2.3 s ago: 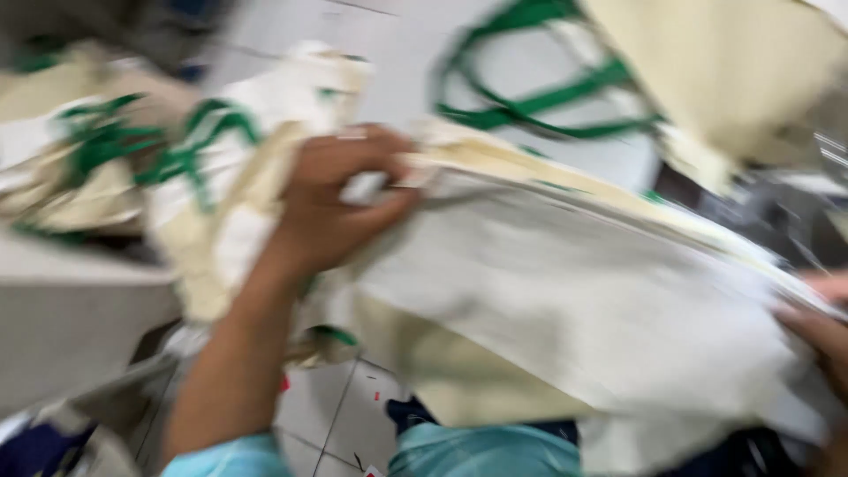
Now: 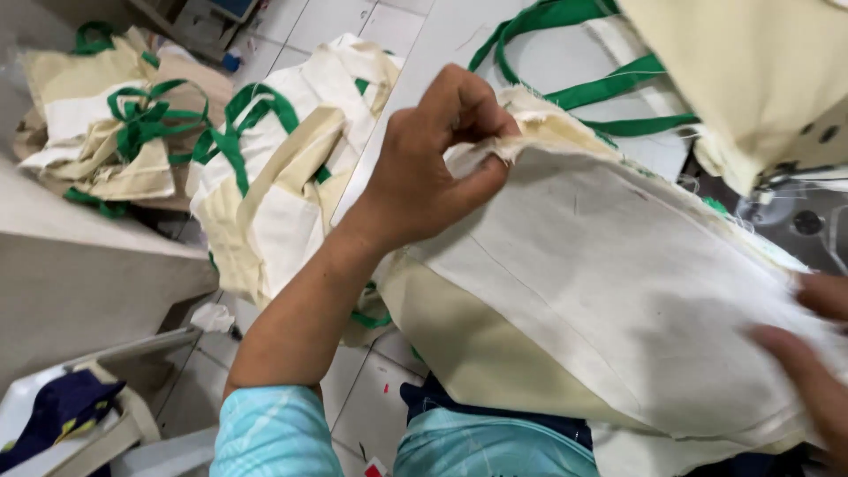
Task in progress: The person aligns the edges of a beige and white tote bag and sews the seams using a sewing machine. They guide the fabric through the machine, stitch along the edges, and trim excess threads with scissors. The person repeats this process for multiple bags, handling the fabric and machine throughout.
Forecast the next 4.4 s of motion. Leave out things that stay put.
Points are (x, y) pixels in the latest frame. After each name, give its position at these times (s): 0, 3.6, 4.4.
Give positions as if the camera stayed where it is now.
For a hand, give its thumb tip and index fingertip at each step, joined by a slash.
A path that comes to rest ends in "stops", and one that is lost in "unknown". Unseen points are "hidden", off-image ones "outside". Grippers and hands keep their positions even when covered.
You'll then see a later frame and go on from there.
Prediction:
beige and white tote bag with green handles: (596, 285) (440, 206) (465, 219)
left hand: (503, 152)/(489, 124) (589, 74)/(565, 63) (589, 120)/(598, 117)
right hand: (762, 330)/(795, 282) (519, 392)/(520, 348) (543, 392)/(537, 373)

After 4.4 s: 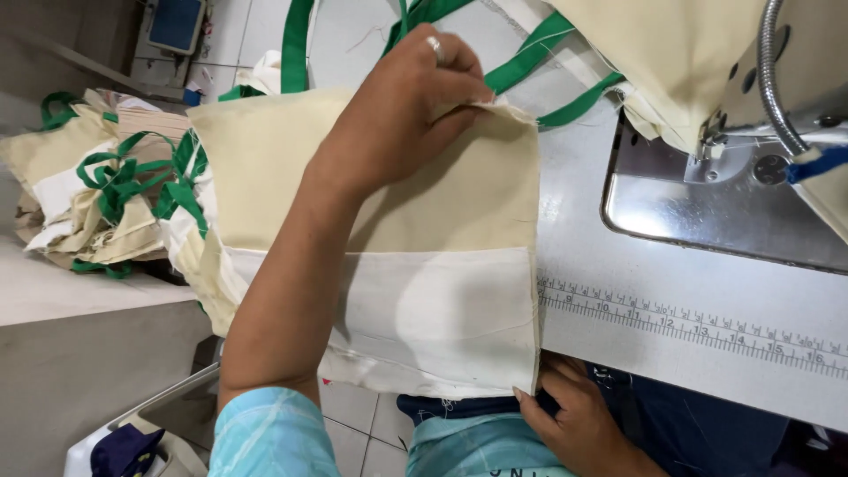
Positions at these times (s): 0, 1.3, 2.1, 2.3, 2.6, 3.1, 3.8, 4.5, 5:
beige and white tote bag with green handles: (391, 238) (373, 263) (387, 294) (384, 287) (383, 281) (375, 278) (372, 277) (403, 275) (472, 272)
left hand: (483, 111)/(493, 104) (369, 128)/(372, 131) (383, 215)/(385, 221) (394, 187)/(386, 184) (487, 141)/(469, 93) (464, 128)/(450, 145) (458, 111)/(451, 137) (536, 129)/(522, 154) (661, 173)/(644, 188)
right hand: (520, 391)/(513, 371) (519, 384)/(520, 379) (531, 383)/(521, 354) (527, 387)/(519, 354) (525, 386)/(522, 374) (525, 387)/(533, 392) (525, 389)/(525, 385) (524, 424)/(514, 390) outside/(630, 445)

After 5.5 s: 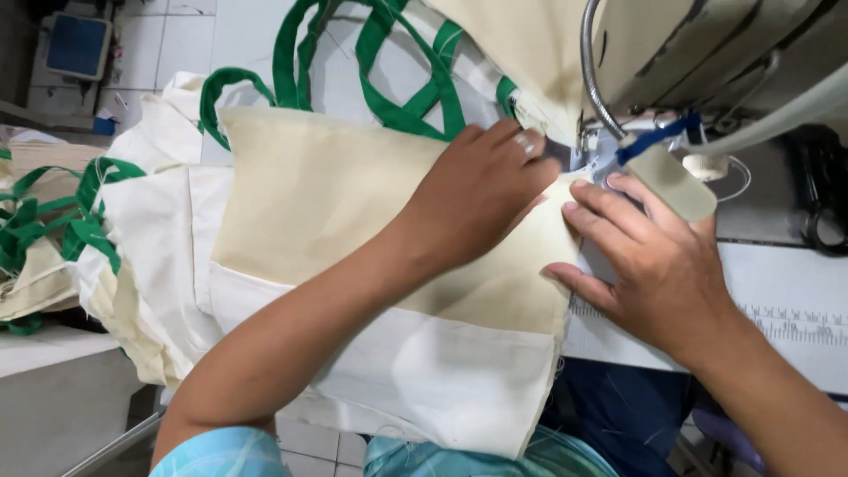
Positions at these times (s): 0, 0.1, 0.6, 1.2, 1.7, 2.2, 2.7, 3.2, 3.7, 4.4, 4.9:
beige and white tote bag with green handles: (391, 285) (394, 284) (394, 293) (393, 281) (394, 269) (395, 265) (396, 270) (407, 269) (407, 270) (404, 273) (405, 277)
left hand: (538, 188)/(531, 185) (489, 172)/(492, 190) (447, 162)/(455, 185) (540, 216)/(544, 200) (555, 255)/(566, 191) (558, 243)/(568, 185) (554, 172)/(557, 152) (561, 160)/(549, 182) (563, 166)/(549, 181) (567, 167)/(550, 182) (568, 170)/(543, 188)
right hand: (548, 264)/(571, 213) (548, 259)/(573, 214) (545, 259)/(572, 213) (546, 258)/(570, 210) (553, 261)/(584, 183) (564, 266)/(580, 210) (555, 265)/(579, 223) (556, 271)/(584, 220) (554, 280)/(582, 233) (546, 292)/(579, 263) (545, 307)/(587, 281)

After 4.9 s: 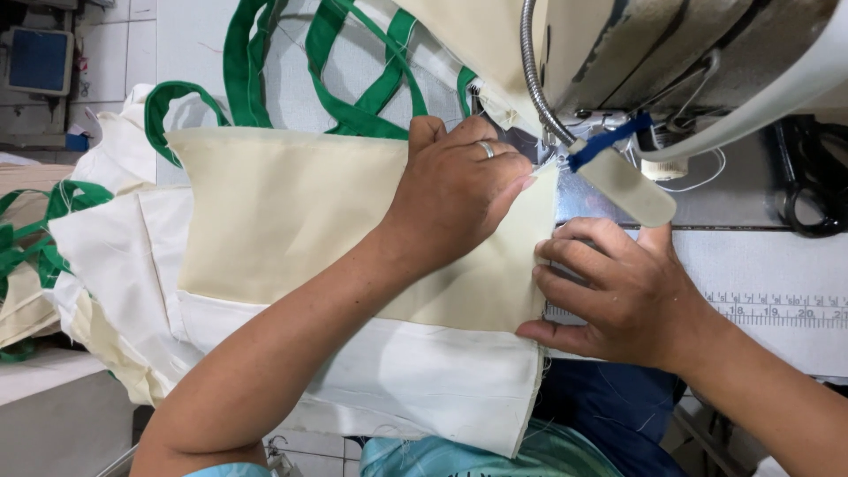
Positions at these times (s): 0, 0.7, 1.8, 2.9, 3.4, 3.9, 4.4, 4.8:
beige and white tote bag with green handles: (364, 294) (365, 294) (367, 289) (365, 281) (370, 276) (380, 272) (388, 276) (385, 283)
black scissors: (803, 166) (803, 166) (803, 166) (803, 166) (803, 166) (803, 166) (803, 166) (726, 180)
left hand: (528, 168)/(502, 189) (519, 171)/(537, 161) (525, 230)/(520, 164) (533, 219)/(529, 173) (537, 208)/(530, 163) (530, 196)/(533, 158) (539, 199)/(542, 161) (519, 126)/(528, 147)
right hand: (511, 315)/(553, 285) (511, 329)/(551, 295) (525, 335)/(546, 199) (528, 321)/(547, 181) (540, 313)/(555, 170) unknown

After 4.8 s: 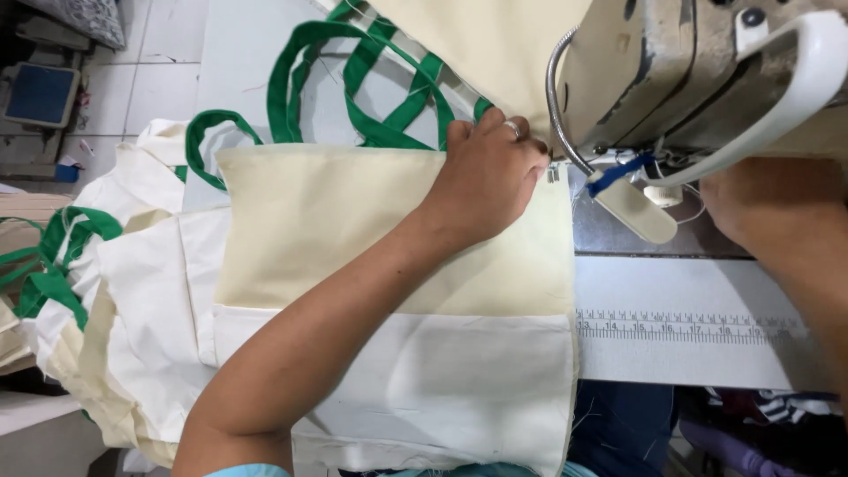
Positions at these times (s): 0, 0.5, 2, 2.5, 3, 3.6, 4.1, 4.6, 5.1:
beige and white tote bag with green handles: (395, 307) (390, 307) (409, 294) (413, 295) (411, 298) (390, 276) (384, 286) (391, 300) (391, 298)
black scissors: (702, 210) (629, 222) hidden hidden (730, 189) (758, 203) stops
left hand: (530, 162)/(536, 180) (535, 165)/(539, 174) (551, 210)/(544, 111) (554, 211)/(534, 95) unknown
right hand: (715, 153)/(747, 166) (614, 220)/(655, 250) unknown

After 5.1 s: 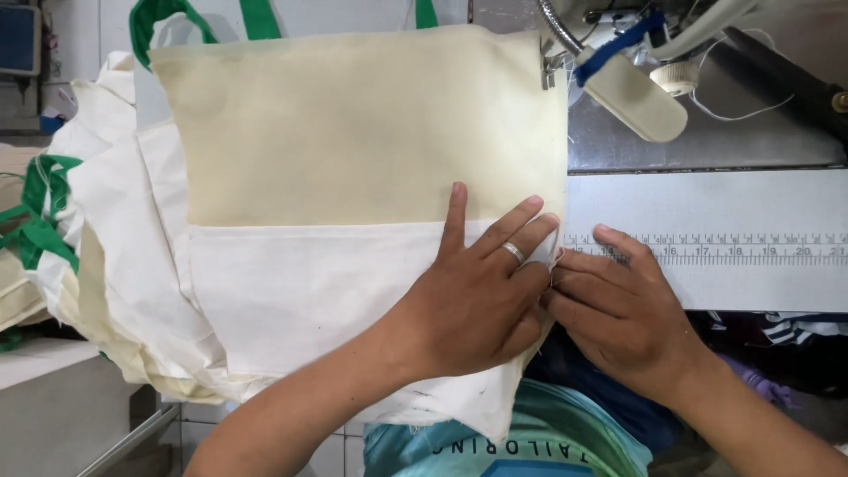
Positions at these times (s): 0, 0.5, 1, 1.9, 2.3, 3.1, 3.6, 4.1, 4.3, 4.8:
beige and white tote bag with green handles: (371, 225) (372, 201) (370, 116) (389, 115) (390, 127) (379, 141) (373, 139) stops
left hand: (541, 304)/(531, 286) (532, 253)/(530, 247) (517, 189)/(522, 186) (545, 386)/(541, 313) (520, 404)/(578, 321) (518, 323)/(535, 295) (506, 312)/(527, 294) (511, 309)/(525, 288) (508, 314)/(530, 293) (512, 316)/(528, 297)
right hand: (552, 299)/(549, 306) (555, 267)/(552, 276) (558, 211)/(543, 221) (541, 332)/(538, 296) (531, 337)/(526, 327) (547, 214)/(552, 218) (550, 153)/(555, 127) (767, 139)/(752, 119) (530, 191)/(543, 193) (598, 185)/(598, 134)

